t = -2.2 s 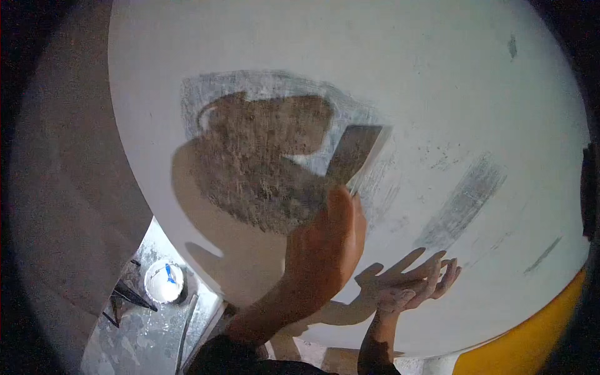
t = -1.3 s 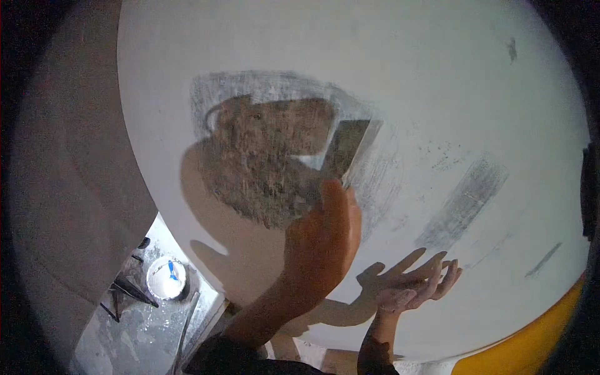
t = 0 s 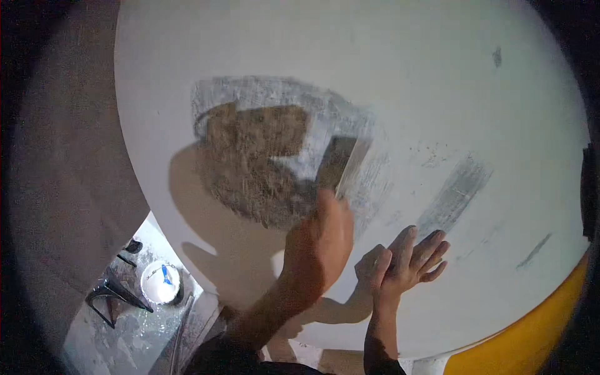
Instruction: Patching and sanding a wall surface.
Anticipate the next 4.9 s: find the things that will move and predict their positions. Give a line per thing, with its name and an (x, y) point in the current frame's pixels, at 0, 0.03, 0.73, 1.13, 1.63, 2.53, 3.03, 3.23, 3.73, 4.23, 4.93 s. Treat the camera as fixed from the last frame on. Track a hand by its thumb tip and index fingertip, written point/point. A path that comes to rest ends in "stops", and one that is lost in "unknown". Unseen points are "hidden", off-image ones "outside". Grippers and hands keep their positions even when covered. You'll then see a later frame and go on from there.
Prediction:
metal putty knife: (351, 172) (355, 165) (399, 277) (371, 201) (402, 196) (396, 179) (374, 184) (377, 179) (390, 178) (387, 183) (375, 192)
left hand: (345, 217)/(331, 213) (348, 214)/(334, 210) (319, 280)/(318, 250) (315, 211)/(310, 166) (324, 219)/(318, 171) (315, 212)/(308, 167) (319, 213)/(314, 169) (319, 213)/(311, 167) (317, 213)/(310, 168) (320, 214)/(313, 169) (322, 216)/(316, 169)
right hand: (392, 249)/(415, 227) (391, 250)/(415, 227) (372, 280)/(369, 265) (391, 231)/(373, 188) (404, 232)/(399, 181) (385, 222)/(379, 171) (377, 222)/(370, 171) (379, 221)/(376, 166) (382, 224)/(377, 168) (383, 227)/(382, 171) (380, 229)/(372, 179)

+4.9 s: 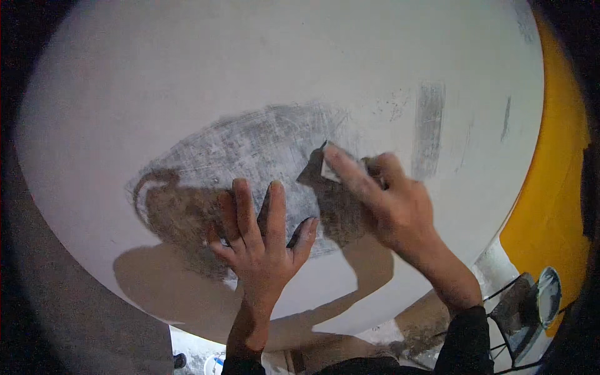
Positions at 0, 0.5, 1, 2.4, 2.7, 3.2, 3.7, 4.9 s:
metal putty knife: (343, 166) (361, 144) (352, 155) (356, 153) (385, 185) (346, 144) (352, 153) (324, 176)
left hand: (310, 222)/(273, 186) (307, 224)/(270, 189) (306, 223)/(268, 187) (301, 218)/(262, 178) (297, 219)/(259, 181) (300, 224)/(263, 184) (299, 222)/(262, 185) (292, 217)/(254, 180)
right hand: (371, 194)/(333, 156) (369, 183)/(345, 138) (376, 187)/(343, 144) (382, 175)/(355, 128) (387, 216)/(384, 168) (366, 193)/(336, 137) (368, 196)/(334, 144) (354, 201)/(323, 155)

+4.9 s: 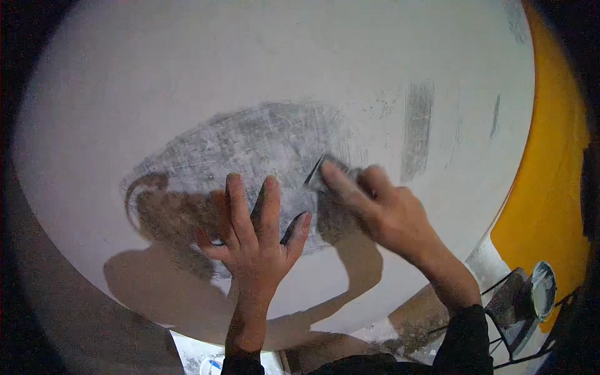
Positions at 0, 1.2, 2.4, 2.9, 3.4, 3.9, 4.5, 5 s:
metal putty knife: (334, 178) (348, 152) (349, 203) (361, 206) (368, 200) (380, 214) (383, 206) (384, 200)
left hand: (301, 218)/(266, 182) (303, 220)/(268, 184) (302, 227)/(268, 192) (311, 225)/(276, 191) (308, 264)/(268, 245) unknown
right hand: (361, 202)/(335, 159) (368, 194)/(345, 149) (361, 235)/(351, 193) (366, 227)/(362, 190) (375, 215)/(370, 181) (383, 221)/(373, 194) (389, 216)/(373, 198) (395, 206)/(370, 197)

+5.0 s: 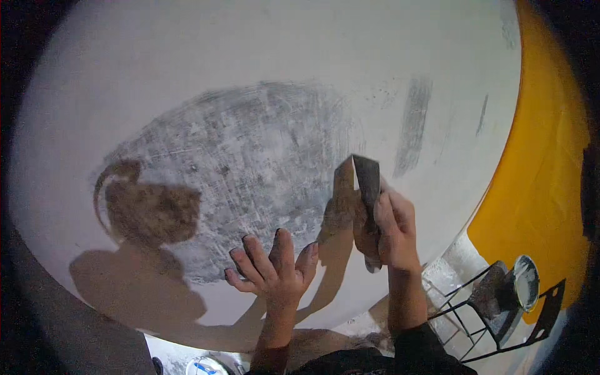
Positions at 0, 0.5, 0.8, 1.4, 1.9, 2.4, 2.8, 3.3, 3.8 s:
metal putty knife: (369, 188) (363, 200) (363, 203) (363, 202) (360, 179) (362, 201) (371, 183) (364, 197) (364, 177)
right hand: (383, 193)/(354, 186) (366, 211)/(357, 180) (373, 211)/(354, 190) (368, 211)/(357, 182) (366, 195)/(356, 162) (365, 216)/(357, 184) (373, 196)/(362, 168) (370, 210)/(356, 184) (371, 187)/(352, 186)

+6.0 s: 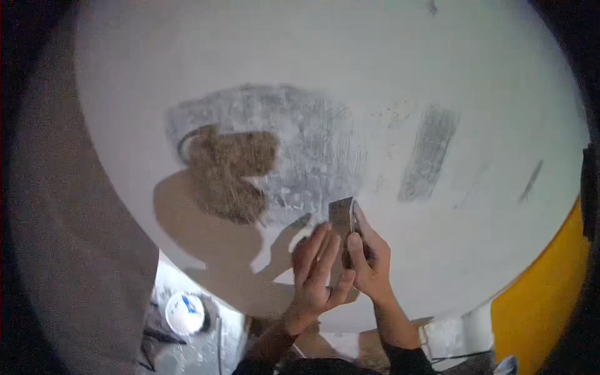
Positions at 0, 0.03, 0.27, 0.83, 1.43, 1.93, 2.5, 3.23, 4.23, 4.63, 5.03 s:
metal putty knife: (354, 222) (358, 221) (368, 222) (337, 199) (327, 194) (325, 172) (321, 185) (321, 197) (328, 168) (330, 160) (331, 164)
left hand: (345, 268)/(325, 231) (353, 271)/(338, 232) (362, 265)/(354, 234) (350, 238)/(335, 208) (320, 238)/(321, 203) (320, 221)/(317, 184) (325, 223)/(315, 188) (324, 236)/(313, 201) (334, 194)/(321, 189) (334, 190)/(320, 183) (336, 197)/(322, 190)
right hand: (354, 231)/(357, 202) (356, 236)/(359, 209) (367, 241)/(375, 208) (423, 217)/(448, 193) (410, 214)/(427, 187) (402, 213)/(415, 185) stops

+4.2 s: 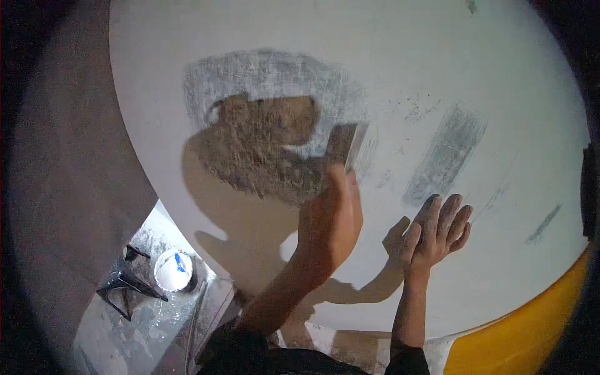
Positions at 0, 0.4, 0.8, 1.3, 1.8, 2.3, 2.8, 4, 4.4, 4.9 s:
metal putty knife: (354, 152) (359, 143) (359, 149) (361, 185) (355, 144) (356, 168) (364, 149) (356, 166) (354, 170) (359, 143)
left hand: (354, 182)/(341, 174) (355, 178)/(342, 166) (355, 186)/(343, 175) (359, 216)/(347, 207) (347, 181)/(335, 175) (352, 197)/(340, 199) (355, 185)/(343, 183) (350, 204)/(337, 184) (349, 203)/(335, 187) (359, 176)/(342, 177)
right hand: (420, 224)/(440, 196) (422, 221)/(441, 192) (420, 224)/(439, 195) (421, 237)/(439, 210) (419, 223)/(436, 191) (418, 225)/(437, 196) (418, 228)/(436, 196) (414, 223)/(437, 196) stops

